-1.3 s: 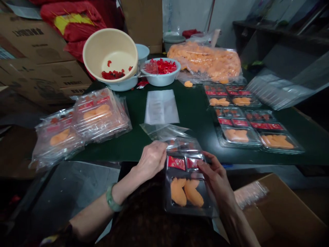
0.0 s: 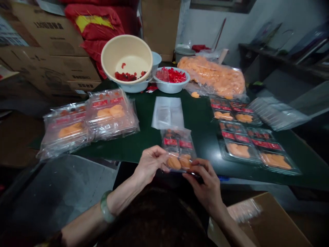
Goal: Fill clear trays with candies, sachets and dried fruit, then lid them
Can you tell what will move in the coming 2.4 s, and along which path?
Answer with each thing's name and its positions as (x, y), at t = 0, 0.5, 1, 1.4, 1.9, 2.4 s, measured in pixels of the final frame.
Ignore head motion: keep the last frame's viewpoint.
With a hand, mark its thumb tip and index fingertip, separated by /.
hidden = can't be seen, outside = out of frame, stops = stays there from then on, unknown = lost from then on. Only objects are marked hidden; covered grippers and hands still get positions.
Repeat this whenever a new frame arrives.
filled clear candy tray: (178, 152) (170, 139) (170, 130) (179, 130) (114, 111) (8, 110)
clear plastic bag: (177, 142) (171, 133) (170, 127) (179, 126) (114, 111) (11, 112)
left hand: (172, 154)/(168, 158) (153, 156)/(157, 158) (158, 161)/(162, 163) (177, 134)/(170, 134) (96, 127)/(99, 118) (0, 119)/(4, 121)
right hand: (186, 174)/(187, 174) (165, 160)/(169, 153) (164, 143)/(167, 142) (171, 147)/(173, 153) (156, 150)/(137, 140) (85, 122)/(84, 122)

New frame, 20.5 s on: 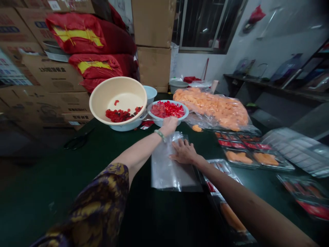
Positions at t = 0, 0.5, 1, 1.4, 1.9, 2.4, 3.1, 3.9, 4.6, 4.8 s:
filled clear candy tray: (228, 199) (228, 199) (229, 195) (240, 208) outside outside (251, 240) outside outside outside
clear plastic bag: (184, 168) (182, 166) hidden hidden hidden (195, 180) (187, 171) (194, 181) (171, 181) (169, 176)
stack of empty clear bags: (167, 163) (168, 165) (172, 159) stops
left hand: (178, 126)/(176, 122) (171, 130)/(173, 128) (231, 223)/(226, 201) (187, 202)/(194, 187) (176, 183)/(164, 164) (209, 186)/(207, 160) (192, 198)/(189, 191) (195, 194)/(192, 198) (184, 216)/(192, 223) (180, 200)/(188, 203)
right hand: (169, 157)/(172, 143) (168, 155)/(172, 143) (238, 183)/(239, 190) (252, 197)/(252, 195) outside outside (249, 217)/(247, 216) outside/(226, 233) outside/(217, 205) outside/(209, 206)

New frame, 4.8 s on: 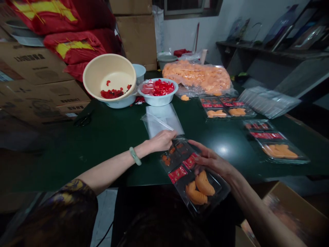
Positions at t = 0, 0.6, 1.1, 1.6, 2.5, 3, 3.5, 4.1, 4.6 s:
filled clear candy tray: (191, 176) (189, 178) (189, 183) (178, 191) (146, 193) (133, 164) (119, 152) (97, 143) (103, 138)
clear plastic bag: (160, 128) (160, 126) (150, 133) (165, 150) (135, 153) (121, 141) (113, 148) (99, 146) (103, 137)
left hand: (169, 140)/(175, 142) (180, 143)/(181, 146) (175, 154)/(181, 155) (153, 149)/(150, 152) (124, 184)/(128, 192) (112, 170)/(116, 172) (105, 179)/(109, 185) (86, 185)/(90, 193) (103, 157)/(106, 156)
right hand: (195, 160)/(189, 142) (192, 160)/(188, 142) (192, 165)/(186, 146) (185, 174)/(181, 156) (156, 170)/(165, 164) (154, 193)/(138, 159) (129, 174)/(131, 159) (105, 157)/(106, 151) (105, 166)/(101, 164)

